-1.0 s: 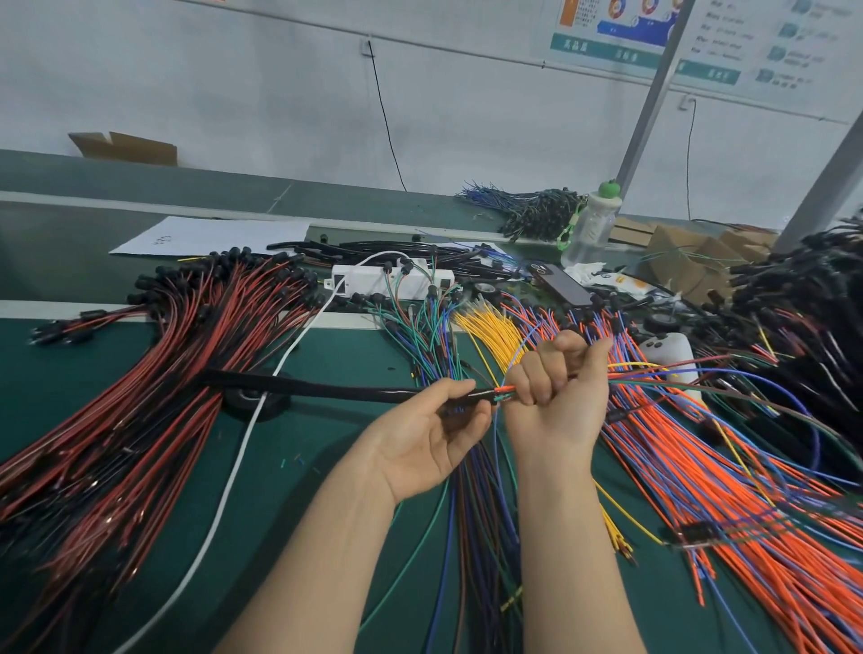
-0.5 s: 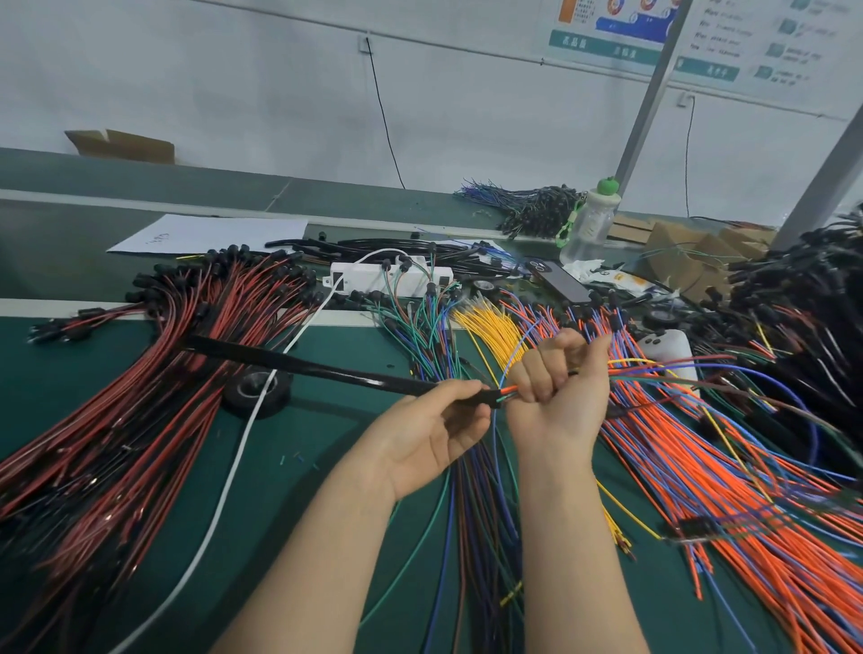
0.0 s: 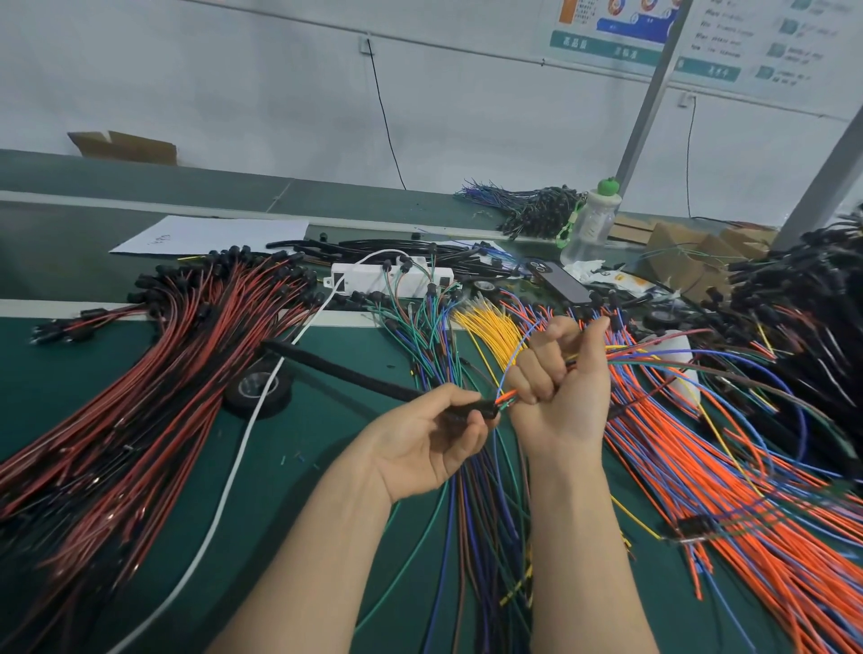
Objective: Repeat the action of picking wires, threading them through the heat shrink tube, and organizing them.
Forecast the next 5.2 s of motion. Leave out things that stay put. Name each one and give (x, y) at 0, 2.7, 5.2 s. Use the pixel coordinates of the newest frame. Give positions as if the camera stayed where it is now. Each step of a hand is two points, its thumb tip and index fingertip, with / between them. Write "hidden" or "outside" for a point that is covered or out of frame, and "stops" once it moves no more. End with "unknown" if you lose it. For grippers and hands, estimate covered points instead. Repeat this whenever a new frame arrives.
black heat shrink tube: (378, 386) (334, 390) (208, 372)
bundle of multicolored wires: (620, 359) (621, 383) (477, 344)
left hand: (484, 398)/(497, 419) (495, 386)/(522, 386) (395, 320)/(409, 327)
right hand: (593, 315)/(551, 334) (612, 337)/(565, 347) (582, 311)/(561, 334)

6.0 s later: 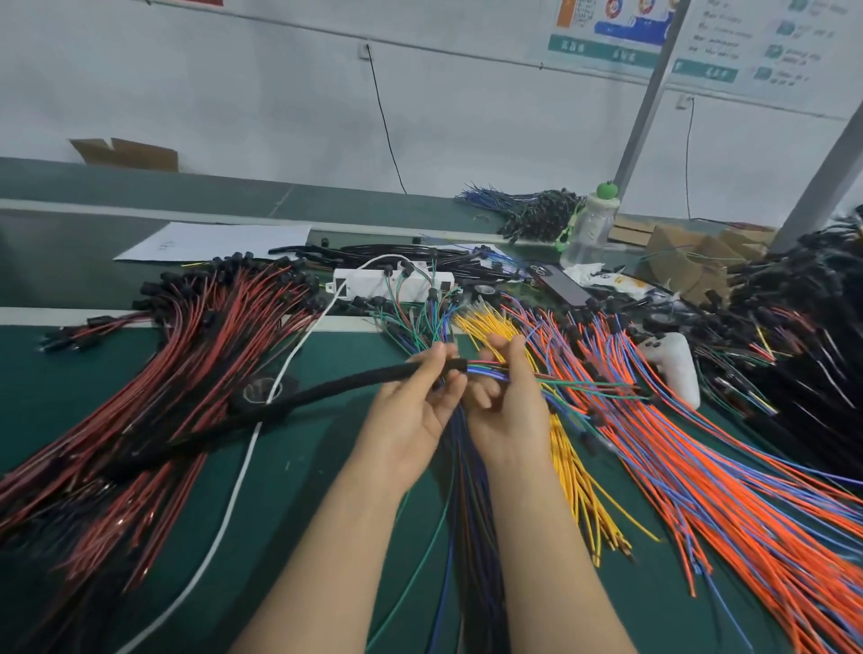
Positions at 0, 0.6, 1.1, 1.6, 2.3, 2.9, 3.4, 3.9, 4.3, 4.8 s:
black heat shrink tube: (290, 402) (319, 354) (310, 360) (303, 358) (293, 365) (290, 367) (317, 334) outside outside hidden
bundle of multicolored wires: (479, 369) (461, 365) (378, 356) (312, 358) (293, 365) (290, 367) (316, 335) outside outside hidden
left hand: (444, 349)/(456, 349) (401, 339)/(419, 348) (403, 337)/(421, 345) (421, 340)/(447, 352) (410, 339)/(432, 348) (404, 337)/(429, 346) (484, 315)/(467, 311) outside outside (672, 243)/(673, 247)
right hand: (514, 338)/(488, 345) (552, 350)/(526, 370) (508, 329)/(460, 331) (499, 342)/(453, 339) (496, 339)/(439, 327) (509, 335)/(459, 332) (576, 273)/(533, 283) outside outside (692, 268)/(687, 263)

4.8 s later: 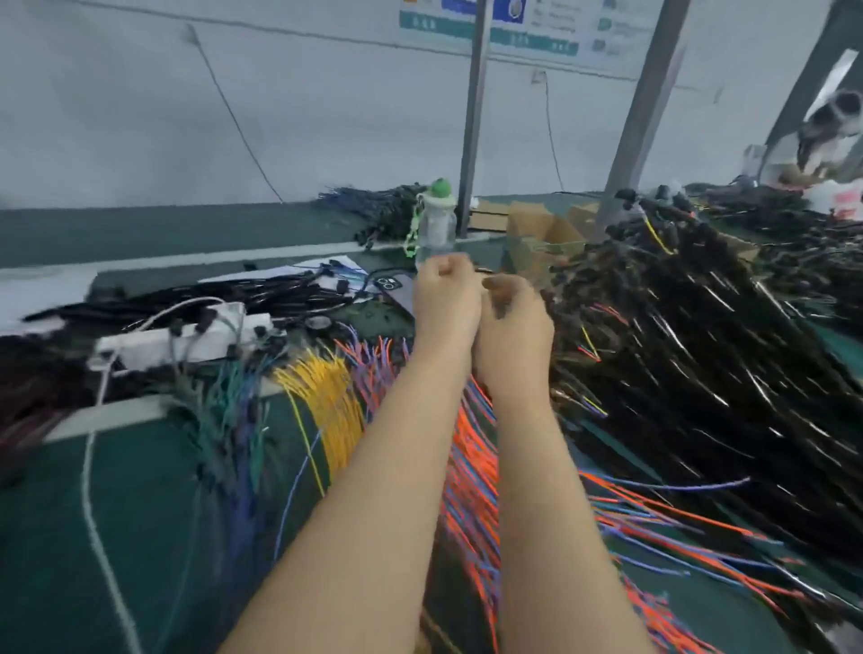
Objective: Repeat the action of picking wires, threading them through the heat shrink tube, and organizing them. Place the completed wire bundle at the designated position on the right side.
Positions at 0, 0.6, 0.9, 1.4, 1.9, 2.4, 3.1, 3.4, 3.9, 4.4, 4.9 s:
bundle of multicolored wires: hidden hidden (218, 539) (139, 572) (76, 596) outside outside outside outside (153, 626) (152, 619)
left hand: (462, 265)/(468, 266) outside (116, 472)/(154, 484) (117, 468)/(140, 482) (97, 462)/(113, 488) outside outside outside outside (197, 499)/(208, 533) (184, 490)/(200, 510)
right hand: (482, 293)/(482, 285) (214, 490)/(256, 460) (180, 446)/(189, 452) (164, 507)/(210, 477) (160, 482)/(180, 466) (173, 498)/(146, 451) (278, 417)/(268, 392) (194, 444)/(226, 415) (189, 473)/(183, 450) (207, 458)/(198, 498) (212, 466)/(206, 490)

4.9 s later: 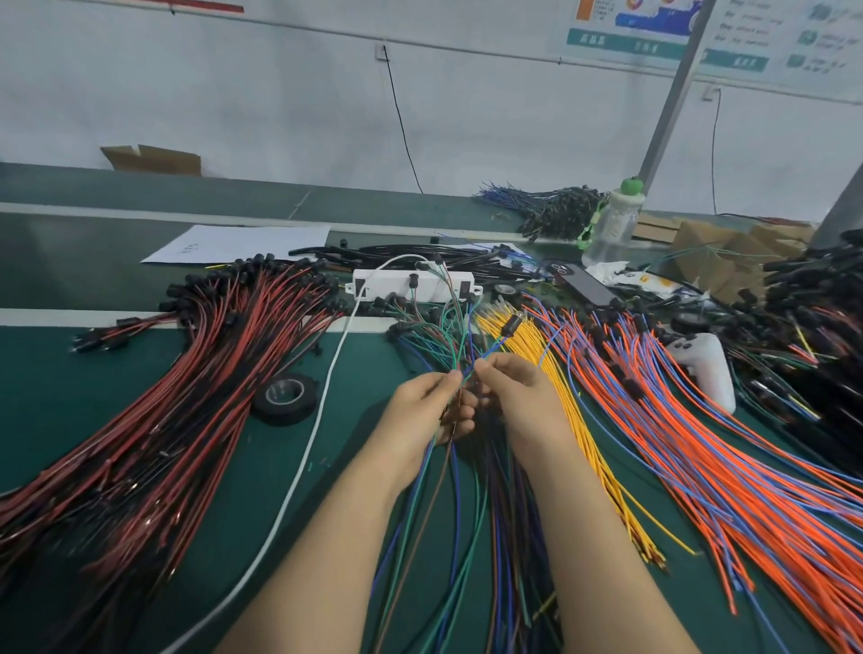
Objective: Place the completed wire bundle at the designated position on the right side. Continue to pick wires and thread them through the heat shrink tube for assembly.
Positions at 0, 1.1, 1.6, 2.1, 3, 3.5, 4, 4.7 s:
bundle of multicolored wires: (431, 456) (462, 453) (462, 454) (462, 459) (313, 364) (285, 349) (250, 304) (500, 363)
left hand: (461, 372)/(475, 387) (477, 390)/(489, 405) (469, 383)/(492, 404) (474, 390)/(502, 394) (306, 203)/(327, 218) (278, 228)/(298, 235) (240, 216)/(264, 235) (525, 200)/(544, 214)
right hand: (474, 363)/(479, 375) (474, 355)/(465, 351) (486, 354)/(501, 356) (458, 370)/(459, 370) unknown

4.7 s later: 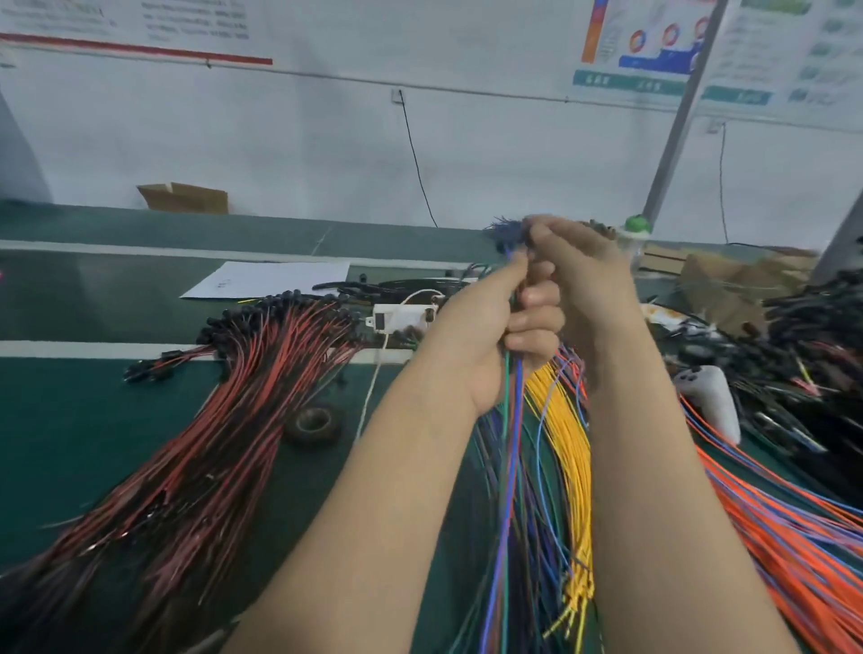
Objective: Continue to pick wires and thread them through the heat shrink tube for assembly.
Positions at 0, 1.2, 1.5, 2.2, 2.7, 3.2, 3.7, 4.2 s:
bundle of multicolored wires: (512, 398) (463, 475) (483, 473) (550, 362) (510, 455) (513, 440) (477, 426) (485, 395)
left hand: (532, 258)/(548, 273) (465, 392)/(478, 398) (487, 392)/(506, 391) (500, 214)/(521, 216) (516, 362)/(533, 370) (514, 353)/(540, 360) (459, 328)/(482, 350) (487, 239)/(507, 299)
right hand: (531, 231)/(524, 222) (573, 394)/(573, 405) (492, 405)/(499, 425) (553, 408)/(546, 418) (582, 403)/(583, 409) (537, 395)/(544, 410) (477, 342)/(470, 364) (494, 270)/(492, 315)

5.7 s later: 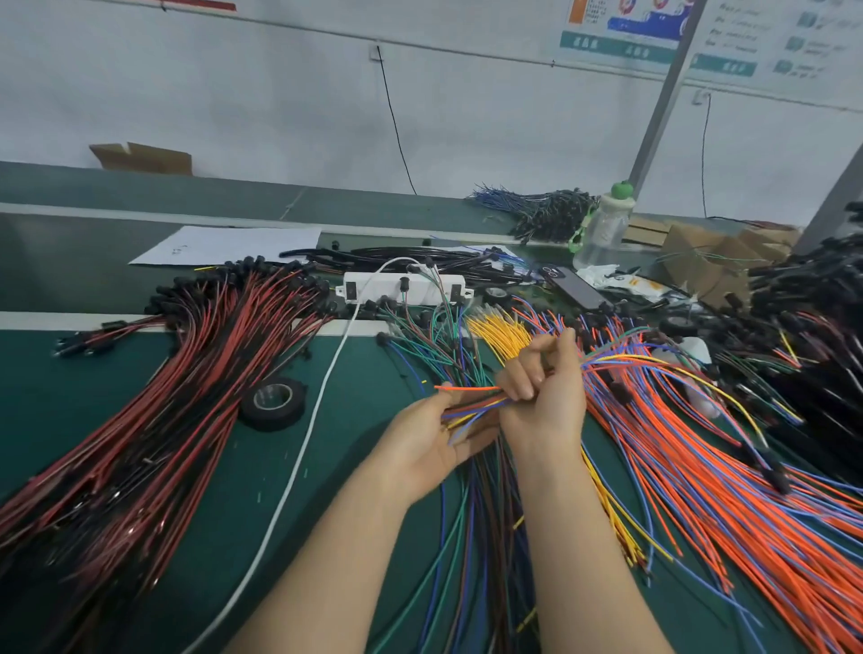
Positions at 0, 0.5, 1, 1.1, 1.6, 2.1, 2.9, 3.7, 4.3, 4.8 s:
bundle of multicolored wires: (600, 361) (602, 354) (577, 354) (549, 352) (607, 297) (595, 268) (629, 259) (596, 340) (639, 353) (646, 353)
black heat shrink tube: hidden hidden hidden hidden hidden hidden (554, 188) (366, 311) (404, 372) (430, 380)
left hand: (467, 391)/(497, 395) (470, 377)/(481, 414) (436, 357)/(476, 364) (436, 361)/(474, 371) (439, 275)/(442, 273) (459, 278)/(456, 261) (532, 192)/(559, 170) (468, 356)/(465, 349) (472, 366)/(488, 374) (488, 376)/(500, 384)
right hand: (567, 325)/(538, 348) (572, 328)/(536, 346) (539, 327)/(505, 359) (503, 329)/(471, 366) (569, 275)/(537, 290) (576, 249)/(553, 250) (626, 235)/(583, 225) (493, 357)/(488, 365) (615, 340)/(594, 382) (627, 338)/(601, 374)

